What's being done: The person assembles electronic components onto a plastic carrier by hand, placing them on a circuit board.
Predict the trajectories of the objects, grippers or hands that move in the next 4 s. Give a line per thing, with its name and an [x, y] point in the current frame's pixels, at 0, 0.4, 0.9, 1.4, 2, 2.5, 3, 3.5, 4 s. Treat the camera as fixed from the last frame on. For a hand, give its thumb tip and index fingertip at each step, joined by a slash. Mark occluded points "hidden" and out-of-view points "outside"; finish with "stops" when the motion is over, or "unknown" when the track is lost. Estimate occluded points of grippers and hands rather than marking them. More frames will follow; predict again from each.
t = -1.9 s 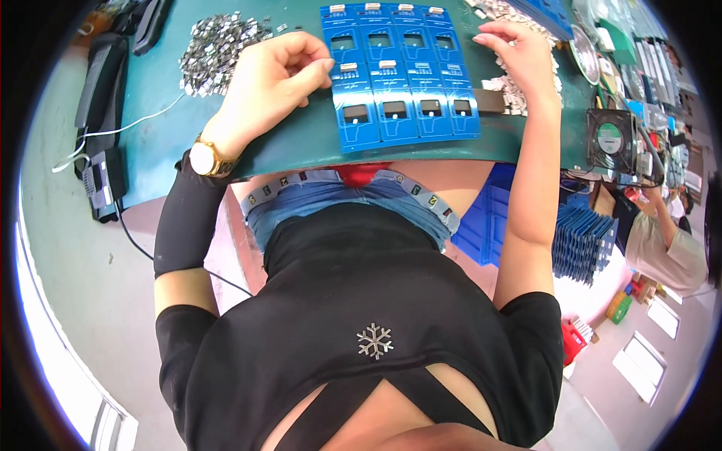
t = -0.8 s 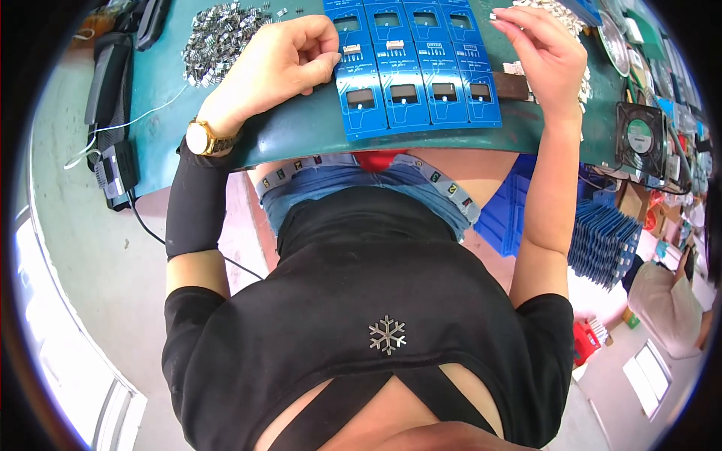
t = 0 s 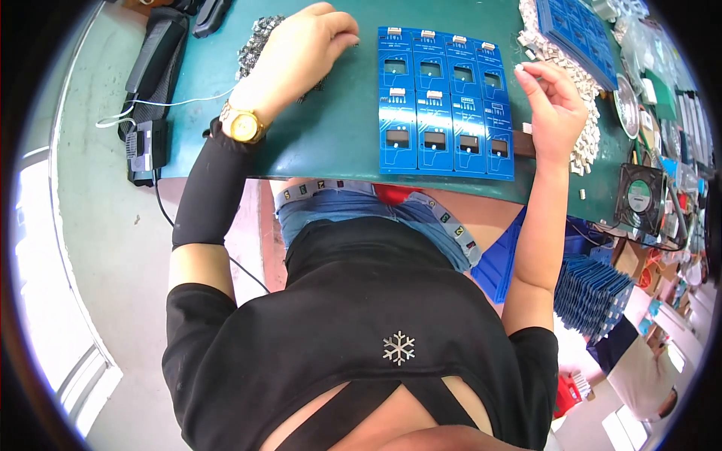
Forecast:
small white connector: [519, 68] [507, 75] [513, 74] [522, 82] [486, 85] [465, 95] stops
left hand: [353, 41]/[353, 34] [359, 46]/[356, 39] [413, 91]/[411, 86] [412, 89]/[409, 84] [407, 96]/[407, 89] [334, 40]/[326, 31] [354, 27]/[344, 22] [446, 47]/[448, 38] [444, 77]/[446, 69]
right hand: [518, 74]/[524, 64] [507, 81]/[510, 73] [513, 78]/[518, 71] [516, 80]/[522, 75] [488, 91]/[489, 83] [471, 91]/[465, 86] [471, 96]/[466, 90] [499, 78]/[496, 69] [540, 68]/[539, 63]

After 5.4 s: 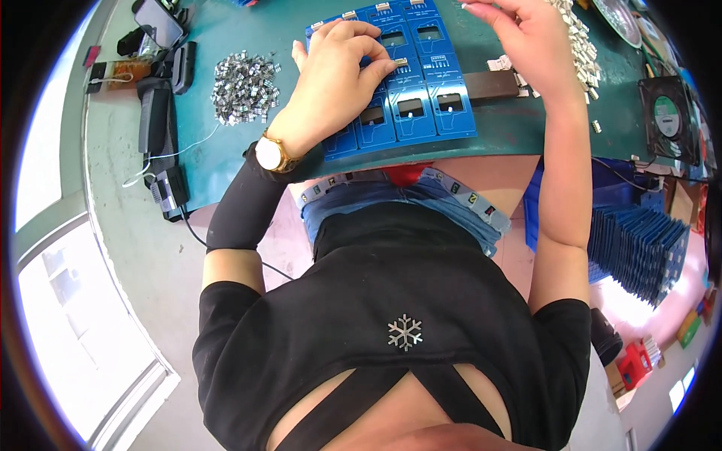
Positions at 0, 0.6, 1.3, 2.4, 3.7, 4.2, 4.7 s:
small white connector: [465, 6] [434, 56] stops
left hand: [387, 65]/[380, 62] [385, 73]/[379, 67] [276, 56]/[272, 51] [266, 44]/[261, 45] [416, 60]/[413, 54] [411, 64]/[412, 58] [287, 53]/[280, 35]
right hand: [473, 12]/[466, 3] [443, 50]/[434, 48] [444, 49]/[438, 46] [447, 55]/[438, 51] [485, 8]/outside [495, 124]/[494, 101] [471, 122]/[470, 113]

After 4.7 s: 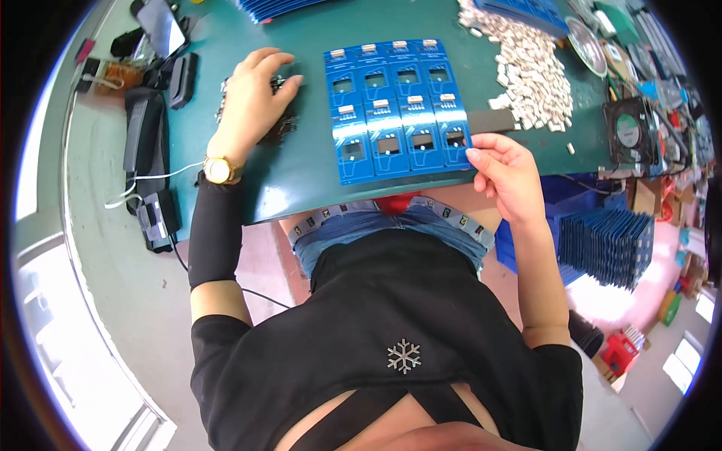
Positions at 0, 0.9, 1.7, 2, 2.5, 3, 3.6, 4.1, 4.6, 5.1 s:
blue circuit board panel: [398, 106] outside outside outside outside outside stops
blue circuit board panel: [526, 8] [526, 8] [526, 8] [526, 8] [526, 8] outside outside [395, 99] [390, 102] [390, 102]
left hand: [297, 79]/[292, 59] [306, 86]/[306, 76] [320, 93]/[306, 77] unknown
right hand: [470, 151]/[465, 143] outside outside outside outside [493, 8]/outside [538, 17]/outside [417, 159]/[399, 134] [494, 69]/[494, 57] [483, 46]/[481, 44]

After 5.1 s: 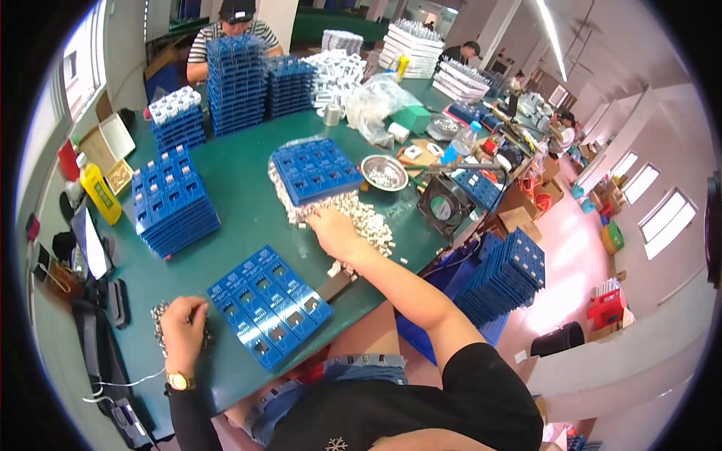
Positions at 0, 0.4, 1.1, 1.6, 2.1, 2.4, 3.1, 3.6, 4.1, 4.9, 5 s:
small white connector: hidden hidden hidden [223, 272] [215, 281] stops
left hand: [202, 308]/[199, 305] [210, 307]/[207, 303] [201, 264]/[201, 269] [211, 276]/[207, 273] [207, 285]/[204, 281] stops
right hand: [315, 226]/[314, 224] [313, 231]/[315, 228] [254, 242]/[251, 239] [227, 267]/[223, 264] [219, 274]/[215, 272] [219, 275]/[215, 274] [219, 281]/[216, 277] [295, 228]/[296, 222] [300, 224]/[299, 221] [291, 233]/[286, 225] [291, 229]/[286, 223]

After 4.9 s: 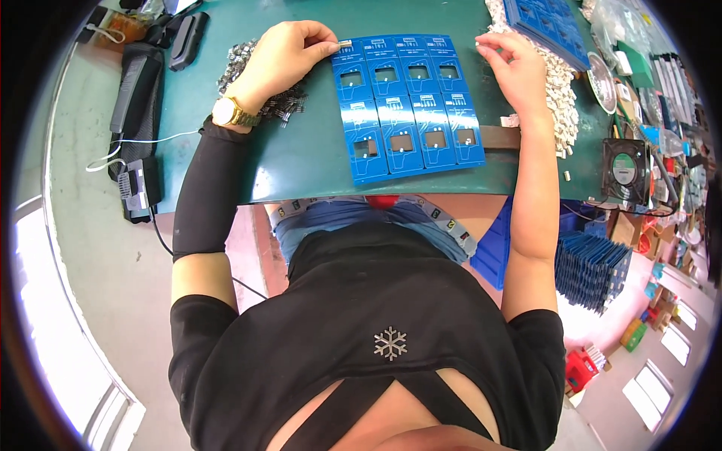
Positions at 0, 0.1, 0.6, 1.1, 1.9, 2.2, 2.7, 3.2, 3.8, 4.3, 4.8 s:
small white connector: [478, 43] [483, 39] [490, 35] [446, 35] [377, 40] stops
small white connector: hidden hidden hidden hidden hidden hidden hidden [493, 52] [408, 37] stops
left hand: [331, 46]/[325, 43] [333, 47]/[327, 43] [331, 46]/[321, 44] [331, 50]/[327, 45] [298, 44]/[288, 38] [315, 72]/[303, 63] [288, 7]/[278, 7] [330, 34]/[322, 27] [341, 40]/[344, 32] [338, 16]/[350, 1] [335, 19]/[335, 19]
right hand: [481, 49]/[480, 37] [485, 46]/[484, 36] [493, 41]/[492, 30] [450, 40]/[446, 31] [383, 35]/[377, 34] [371, 41]/[369, 37] [510, 50]/[509, 44] [494, 58]/[493, 48] [412, 36]/[409, 29] stops

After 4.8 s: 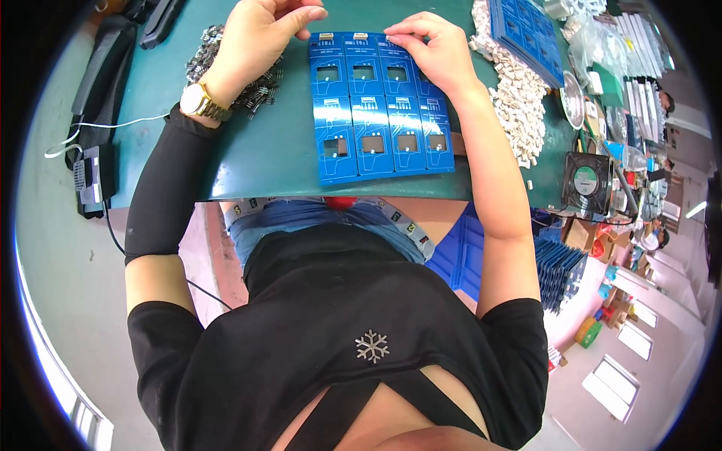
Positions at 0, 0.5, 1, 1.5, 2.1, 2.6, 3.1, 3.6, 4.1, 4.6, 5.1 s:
small white connector: hidden hidden hidden hidden hidden hidden hidden hidden hidden [462, 50] [415, 41]
left hand: [322, 9]/[322, 9] [334, 24]/[335, 22] [341, 35]/[336, 30] [340, 34]/[335, 30] [340, 33]/[335, 29] [332, 41]/[334, 31] [269, 39]/[256, 31] [267, 7]/[260, 3] [290, 10]/outside outside [313, 7]/outside
right hand: [392, 38]/[388, 29] [391, 42]/[387, 33] [486, 41]/[481, 33] [503, 98]/[502, 88] [510, 100]/[509, 92] [486, 87]/[485, 79] [492, 60]/[491, 56] [459, 50]/[455, 44] [464, 61]/[463, 57] [467, 49]/[464, 49] [419, 37]/[412, 31]

